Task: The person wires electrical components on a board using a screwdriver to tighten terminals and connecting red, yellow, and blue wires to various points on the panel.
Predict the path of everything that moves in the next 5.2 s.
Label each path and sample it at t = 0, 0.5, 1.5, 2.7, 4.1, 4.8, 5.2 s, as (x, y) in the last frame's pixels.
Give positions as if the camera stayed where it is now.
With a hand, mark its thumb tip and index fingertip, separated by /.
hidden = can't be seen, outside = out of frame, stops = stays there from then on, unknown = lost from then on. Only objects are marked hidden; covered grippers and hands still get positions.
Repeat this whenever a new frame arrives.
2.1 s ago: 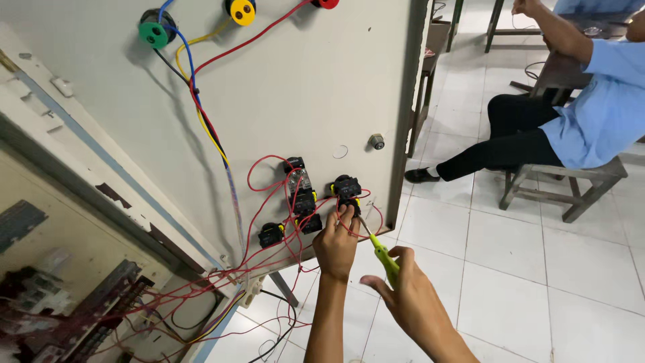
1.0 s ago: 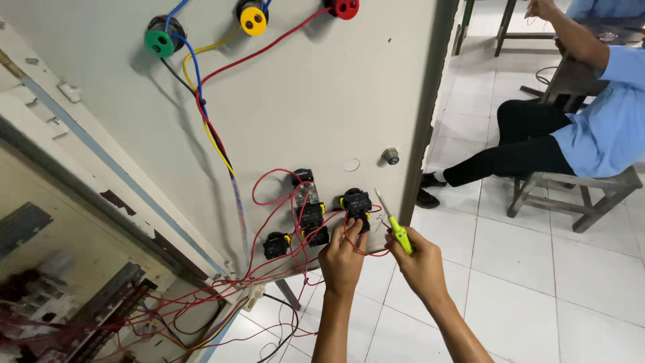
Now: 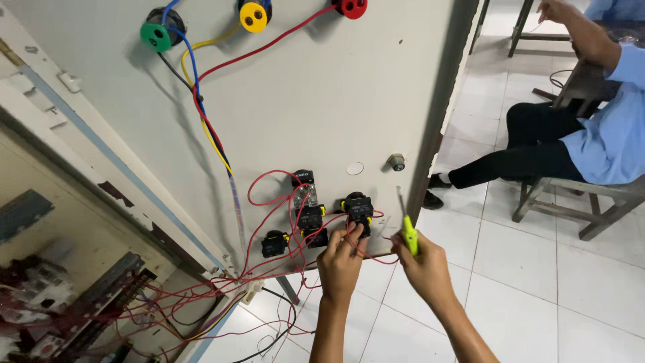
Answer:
lime-green screwdriver: (409, 232) (387, 236) (381, 236) (382, 226) (416, 274) (385, 263) (385, 260)
short looped red wire: (381, 260) (371, 250) (372, 252) (372, 249) (381, 246) (380, 240) (380, 238)
left hand: (366, 235)/(361, 226) (363, 235)/(361, 228) (364, 233)/(361, 226) (366, 231)/(361, 228) (367, 225)/(369, 223) (367, 221)/(368, 216) (366, 217)/(366, 213)
right hand: (397, 241)/(394, 244) (401, 245)/(387, 233) (396, 240)/(387, 233) (387, 234)/(382, 224) (416, 287)/(414, 255) (383, 291)/(393, 279) (383, 279)/(398, 274)

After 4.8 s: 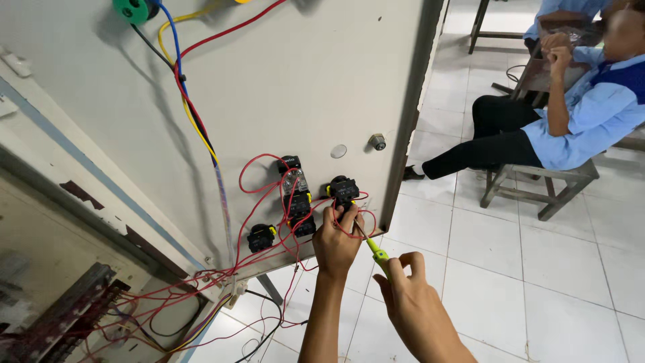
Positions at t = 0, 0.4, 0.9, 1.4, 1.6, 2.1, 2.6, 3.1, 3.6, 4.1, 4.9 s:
lime-green screwdriver: (378, 253) (377, 249) (376, 247) (378, 243) (378, 241) (380, 249) (378, 247) (378, 242) (376, 235) (376, 234) (371, 226)
short looped red wire: (370, 231) (370, 228) (367, 228) (369, 226) (368, 223) (368, 225) (366, 222) (365, 220) (363, 215) stops
left hand: (356, 213)/(357, 208) (354, 209)/(355, 204) (352, 205)/(354, 202) (349, 203)/(354, 201) (348, 202)/(354, 199) (350, 203)/(353, 199) (349, 203)/(351, 199) (343, 202)/(348, 199) (345, 198)/(345, 196) (343, 197)/(344, 196) (341, 195)/(343, 193)
right hand: (377, 281)/(386, 268) (377, 269)/(391, 262) (374, 255)/(387, 253) (377, 256)/(390, 244) (393, 264)/(385, 246) (386, 269)/(388, 250) (385, 271)/(380, 245) (374, 258)/(384, 244) (372, 247)/(388, 231) (371, 244)/(387, 224) (373, 238)/(383, 231)

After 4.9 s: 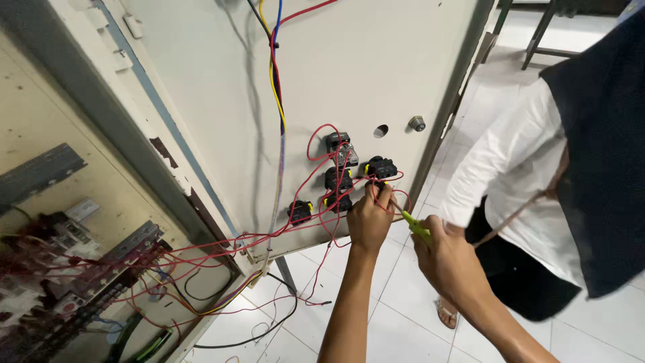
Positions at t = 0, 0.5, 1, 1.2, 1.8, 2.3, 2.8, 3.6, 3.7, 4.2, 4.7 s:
lime-green screwdriver: (415, 226) (417, 223) (416, 222) (411, 223) (409, 219) (411, 216) (409, 217) (413, 223) (413, 223) (415, 212) (412, 219)
right hand: (416, 238)/(426, 233) (423, 238)/(426, 230) (424, 237)/(425, 228) (412, 231)/(420, 228) (409, 231)/(423, 225) (413, 228)/(420, 224) (419, 230)/(417, 224) (405, 235)/(423, 222) (406, 237)/(420, 222) (426, 229)/(425, 218) (417, 220)/(413, 220)

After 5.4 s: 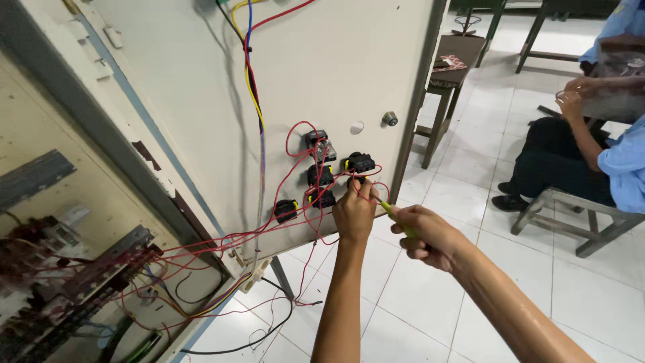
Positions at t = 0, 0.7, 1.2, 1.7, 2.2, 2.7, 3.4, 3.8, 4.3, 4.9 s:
lime-green screwdriver: (392, 213) (389, 208) (396, 210) (387, 207) (387, 206) (386, 210) (413, 243) (410, 188) (403, 186) (411, 266)
left hand: (370, 186)/(370, 185) (369, 186)/(369, 184) (369, 185)/(368, 184) (365, 183)/(366, 185) (364, 180)/(364, 183) (365, 183)/(366, 187) (367, 185)/(366, 185) (360, 194)/(362, 188) (361, 201)/(363, 187) (347, 224)/(346, 221)
right hand: (393, 214)/(396, 214) (392, 206)/(397, 218) (396, 224)/(402, 209) (390, 203)/(397, 215) (393, 202)/(388, 209) (390, 225)/(394, 219) (401, 231)/(401, 232) (386, 186)/(390, 188) (385, 190)/(384, 192) (402, 271)/(402, 253)

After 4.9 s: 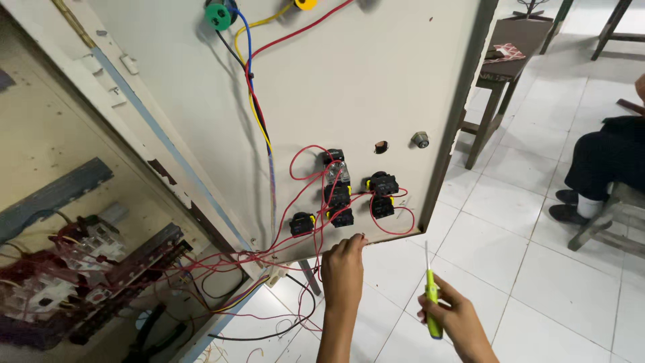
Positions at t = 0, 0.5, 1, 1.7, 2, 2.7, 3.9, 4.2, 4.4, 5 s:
lime-green screwdriver: (431, 292) (406, 270) (402, 257) (402, 247) (405, 242) (409, 240) (408, 245) (411, 236) (402, 246) (410, 242)
short looped red wire: (398, 233) (398, 233) (403, 226) (400, 219) stops
left hand: (364, 241)/(363, 239) (371, 224)/(368, 218) (364, 211)/(374, 203) (371, 206)/(371, 200) stops
right hand: (420, 297)/(423, 276) (407, 286)/(407, 258) (402, 269)/(402, 246) (401, 267)/(414, 262) (410, 262)/(417, 257) (410, 254)/(427, 256) (406, 259)/(418, 262) (415, 254)/(437, 252) (396, 262)/(414, 262) (410, 256)/(426, 258)

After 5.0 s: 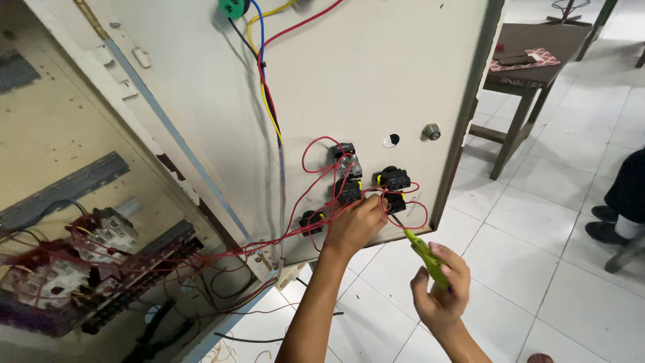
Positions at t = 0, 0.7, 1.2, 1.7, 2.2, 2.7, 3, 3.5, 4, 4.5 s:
lime-green screwdriver: (423, 252) (416, 293) (398, 263) (402, 264) (404, 273) (414, 269) (408, 284) (398, 309) (406, 270) (406, 272)
short looped red wire: (416, 228) (412, 230) (413, 232) (414, 237) (418, 244) (414, 250) (414, 247) (412, 247) (413, 241) (416, 242)
left hand: (382, 208)/(382, 204) (371, 220)/(379, 209) (377, 235)/(379, 232) (374, 225)/(378, 224) (372, 230)/(379, 228) (372, 251)/(380, 251) (374, 254)/(380, 255) (373, 244)/(375, 245) (377, 228)/(375, 229) (377, 229)/(378, 225)
right hand: (423, 267)/(439, 270) (402, 253)/(403, 240) (396, 213)/(392, 218) (400, 219)/(398, 223) (401, 226)/(400, 232) (387, 259)/(388, 241) (388, 256)/(388, 248) (385, 252)/(384, 257) (399, 215)/(395, 229) (397, 219)/(396, 230)

